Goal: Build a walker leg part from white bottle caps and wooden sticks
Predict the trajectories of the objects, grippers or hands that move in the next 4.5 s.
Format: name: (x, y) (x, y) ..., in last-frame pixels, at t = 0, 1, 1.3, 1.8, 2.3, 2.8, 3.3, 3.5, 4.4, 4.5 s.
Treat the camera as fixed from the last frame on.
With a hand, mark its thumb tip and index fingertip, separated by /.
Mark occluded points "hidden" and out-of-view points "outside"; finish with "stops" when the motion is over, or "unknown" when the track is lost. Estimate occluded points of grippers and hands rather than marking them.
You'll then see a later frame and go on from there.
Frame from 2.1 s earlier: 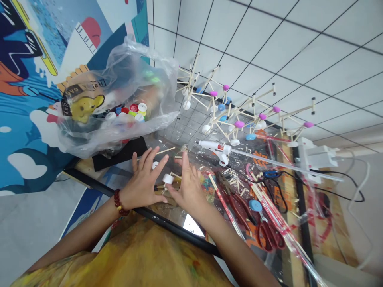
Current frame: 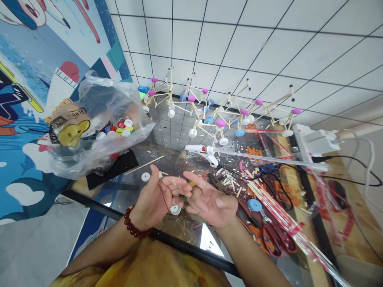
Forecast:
short wooden stick: hidden (164, 172) (164, 172) (164, 172) (169, 173) (172, 165) stops
left hand: (159, 164)/(180, 187) (153, 184)/(147, 172) (156, 180)/(154, 176) (150, 167)/(152, 168) (152, 172)/(164, 167) (154, 171)/(166, 164) (157, 171)/(169, 168) (159, 172)/(168, 166) (158, 174)/(165, 170) (159, 174)/(165, 170)
right hand: (215, 201)/(184, 174) (173, 170)/(164, 169) (172, 180)/(169, 177) (177, 172)/(172, 171) (176, 174)/(173, 177) (181, 166)/(175, 163) (179, 175)/(173, 173) (178, 175)/(175, 178) (188, 176)/(187, 176) (187, 175)/(177, 170)

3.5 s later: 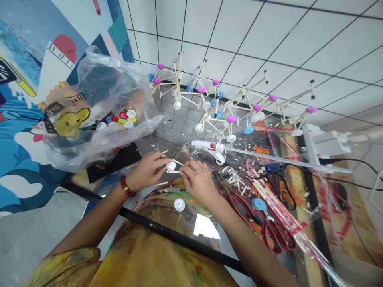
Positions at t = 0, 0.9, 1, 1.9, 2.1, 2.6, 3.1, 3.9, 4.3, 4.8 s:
right hand: (184, 172)/(180, 174) (194, 173)/(192, 173) (193, 172)/(182, 167) (186, 172)/(181, 170) (186, 173)/(181, 172) (188, 175)/(180, 174) (189, 175)/(179, 175) (184, 176)/(177, 175) (189, 175)/(179, 174) (189, 174)/(179, 173)

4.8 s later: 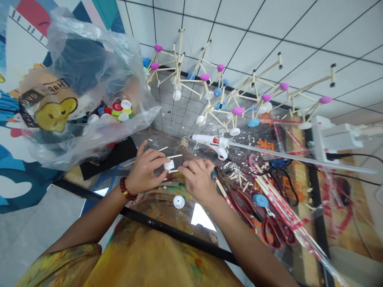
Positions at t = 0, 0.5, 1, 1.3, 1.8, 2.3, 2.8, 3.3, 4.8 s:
left hand: (166, 168)/(170, 164) (166, 168)/(170, 163) (166, 168)/(170, 163) (165, 167)/(169, 163) (158, 166)/(167, 159) (156, 163)/(165, 157) (161, 168)/(166, 161) (163, 166)/(167, 161) (151, 153)/(159, 149)
right hand: (189, 171)/(178, 170) (189, 170)/(178, 170) (184, 171)/(176, 170) (194, 164)/(188, 159) (195, 166)/(185, 161) (197, 166)/(186, 160) (178, 173)/(177, 169) (180, 171)/(175, 172) (192, 165)/(187, 162)

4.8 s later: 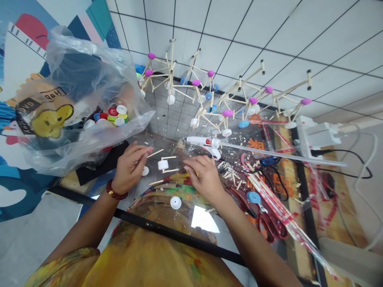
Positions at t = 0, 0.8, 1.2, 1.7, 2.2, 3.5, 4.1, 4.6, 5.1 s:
left hand: (147, 156)/(155, 151) (129, 185)/(129, 181) (142, 167)/(144, 194) (161, 174)/(177, 198) (165, 173)/(175, 202) (182, 172)/(198, 193) (181, 171)/(198, 195) (183, 172)/(202, 193) (180, 169)/(199, 194)
right hand: (187, 166)/(183, 164) (189, 180)/(190, 183) (187, 186)/(186, 189) (180, 193)/(175, 186) (205, 178)/(201, 189) (183, 202)/(183, 195) (196, 197)/(189, 200) (193, 194)/(187, 198) (196, 195)/(190, 193)

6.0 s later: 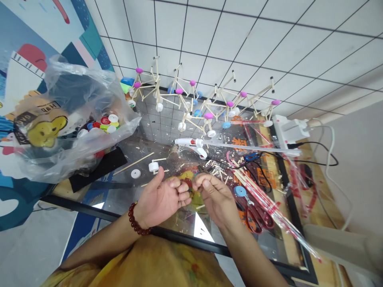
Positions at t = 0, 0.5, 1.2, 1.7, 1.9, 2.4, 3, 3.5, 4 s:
left hand: (165, 166)/(170, 188) (165, 192)/(170, 197) (223, 235)/(233, 218) (142, 177)/(147, 170) (142, 170)/(147, 164) (141, 172)/(148, 163) (158, 174)/(157, 150) (158, 174)/(161, 150) (159, 178)/(165, 154)
right hand: (205, 180)/(197, 184) (223, 168)/(195, 169) (248, 180)/(215, 184) (182, 182)/(178, 181) (170, 173)/(166, 172) (172, 165)/(166, 164) (184, 170)/(171, 164) (184, 173)/(173, 166) (182, 173)/(175, 169)

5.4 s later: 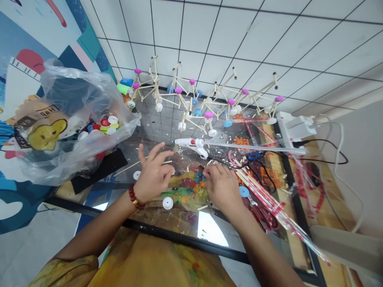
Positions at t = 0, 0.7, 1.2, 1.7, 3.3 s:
white bottle cap piece with glued stick: hidden (147, 178) (151, 177) (173, 176) (170, 188)
short wooden stick: (168, 162) (161, 166) (155, 170) (180, 173) (179, 186)
left hand: (171, 169)/(172, 176) (140, 182)/(144, 182) (158, 153)/(155, 154) (101, 171)/(102, 178) (106, 236)/(116, 215)
right hand: (208, 173)/(205, 175) (187, 176)/(179, 170) (154, 161)/(155, 165) (184, 176)/(189, 181) (190, 187)/(187, 188)

